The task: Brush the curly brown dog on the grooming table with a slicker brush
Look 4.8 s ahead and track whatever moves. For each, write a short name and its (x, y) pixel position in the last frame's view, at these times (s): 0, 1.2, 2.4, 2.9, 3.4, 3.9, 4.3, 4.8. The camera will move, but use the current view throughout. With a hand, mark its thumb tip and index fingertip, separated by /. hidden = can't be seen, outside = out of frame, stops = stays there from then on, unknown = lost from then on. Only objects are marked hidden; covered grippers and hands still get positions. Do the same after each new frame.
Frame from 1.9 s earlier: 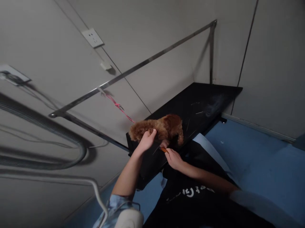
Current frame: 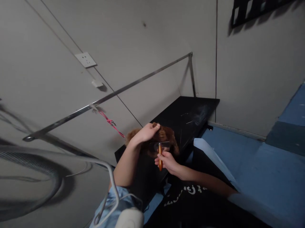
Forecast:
slicker brush with orange handle: (160, 152) (161, 149) (155, 138) (158, 149) (152, 163) (154, 148) stops
curly brown dog: (155, 137) (155, 134) (149, 134) (151, 135) (151, 135) (152, 132) stops
left hand: (163, 125)/(160, 133) (156, 116)/(151, 124) (147, 114)/(148, 123) (142, 112)/(142, 122) (142, 112)/(142, 123) (141, 113)/(142, 124) (144, 115)/(144, 125) (139, 115)/(140, 126)
right hand: (156, 152)/(157, 155) (158, 149)/(158, 151) (152, 149)/(154, 150) (154, 153)/(156, 155) (150, 157)/(151, 161) (149, 154)/(151, 156) (150, 153)/(152, 154) (153, 154)/(155, 155)

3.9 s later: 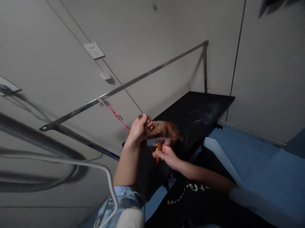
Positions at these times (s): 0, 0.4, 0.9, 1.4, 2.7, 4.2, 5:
curly brown dog: (158, 132) (160, 133) (159, 131) (157, 131) (156, 134) (159, 126) (157, 125)
left hand: (148, 111)/(148, 123) (150, 113)/(150, 124) (146, 113)/(146, 125) (142, 112)/(143, 123) (146, 115)/(144, 124) (141, 105)/(139, 118) (139, 106)/(138, 120)
right hand: (154, 153)/(156, 154) (155, 151)/(157, 152) (157, 152)/(160, 153) (157, 152)/(159, 153) (157, 149)/(160, 152) (157, 149)/(159, 151) (160, 150)/(162, 152)

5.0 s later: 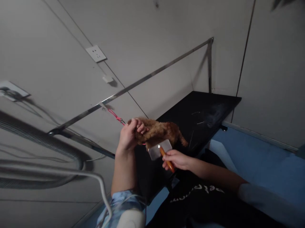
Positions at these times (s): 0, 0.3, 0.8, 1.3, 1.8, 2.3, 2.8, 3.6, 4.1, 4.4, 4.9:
slicker brush with orange handle: (162, 151) (163, 159) (162, 144) (162, 149) (162, 158) (163, 145) (164, 135) (191, 138) (167, 132) (168, 137) (171, 152)
curly brown dog: (157, 133) (157, 133) (156, 132) (157, 133) (154, 134) (152, 133) (152, 141) (155, 142) (157, 138) (157, 137) (154, 138)
left hand: (138, 114)/(138, 128) (138, 116)/(138, 128) (136, 117)/(136, 129) (138, 116)/(138, 130) (135, 119)/(136, 131) (125, 127)/(131, 140) (129, 159)/(138, 165) (178, 136)/(178, 136) (183, 151)/(183, 149) (183, 155)/(182, 152) (184, 161)/(185, 155)
right hand: (161, 155)/(163, 157) (161, 159)/(163, 161) (162, 154)/(164, 155) (160, 156)/(162, 157) (160, 157)/(162, 159) (165, 154)/(167, 156) (171, 136)/(172, 138) (188, 138)/(190, 138) (170, 134)/(169, 132) (169, 137)/(168, 135) (164, 144)/(164, 143)

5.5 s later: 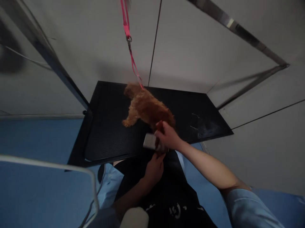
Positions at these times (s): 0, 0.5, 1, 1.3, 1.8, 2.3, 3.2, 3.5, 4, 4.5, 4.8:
slicker brush with orange handle: (155, 139) (167, 127) (150, 133) (163, 121) (150, 136) (160, 118) (160, 126) (157, 129) (155, 121) (169, 121) (165, 125)
curly brown dog: (148, 109) (152, 108) (153, 111) (151, 108) (150, 107) (150, 104) (147, 103) (146, 103) (146, 102) (151, 105) (153, 106)
left hand: (160, 162)/(166, 154) (160, 162)/(165, 156) (160, 164)/(165, 161) (160, 162)/(166, 158) (162, 161)/(168, 160) (162, 157)/(169, 152) (160, 155)/(167, 154) (159, 155)/(166, 155) (156, 156)/(162, 158) (150, 150)/(147, 142) (148, 147)/(149, 146)
right hand: (160, 127)/(159, 122) (164, 126)/(165, 122) (155, 133)/(155, 129) (159, 129)/(160, 123) (152, 129)/(155, 125) (160, 122)/(162, 118) (162, 120)/(163, 116) (156, 119)/(158, 116) (156, 117)/(158, 114) (168, 122)/(170, 119) (169, 127)/(172, 124)

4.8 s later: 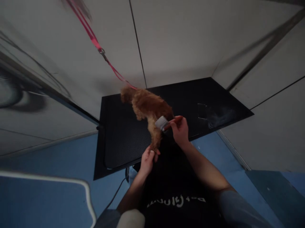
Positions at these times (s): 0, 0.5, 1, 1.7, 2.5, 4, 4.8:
slicker brush with orange handle: (165, 125) (156, 153) (167, 127) (154, 130) (158, 134) (158, 140) (177, 119)
left hand: (154, 149)/(156, 147) (152, 152)/(151, 153) (155, 153)/(155, 149) (150, 154)/(146, 158) (147, 150)/(143, 161) (154, 152)/(155, 153) (152, 151)/(151, 148)
right hand: (169, 126)/(172, 122) (162, 134)/(164, 130) (166, 127)/(167, 123) (158, 128)/(158, 124) (165, 134)/(166, 129) (161, 128)/(162, 125) (183, 119)/(186, 117)

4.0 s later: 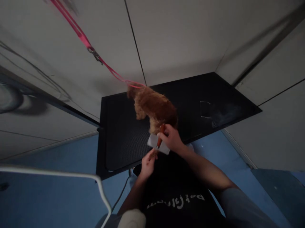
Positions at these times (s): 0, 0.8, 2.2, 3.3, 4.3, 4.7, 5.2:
slicker brush with orange handle: (159, 142) (179, 120) (181, 141) (165, 176) (161, 120) (163, 120) (176, 109)
curly brown dog: (155, 108) (155, 109) hidden (158, 107) (153, 102) (152, 100) (154, 104)
left hand: (156, 154)/(157, 155) (154, 153)/(152, 150) unknown
right hand: (162, 131)/(163, 127) (186, 120)/(189, 118) (185, 128)/(184, 130) (162, 172)/(163, 175) (167, 118)/(167, 117) (169, 118)/(169, 118) (174, 115)/(175, 115)

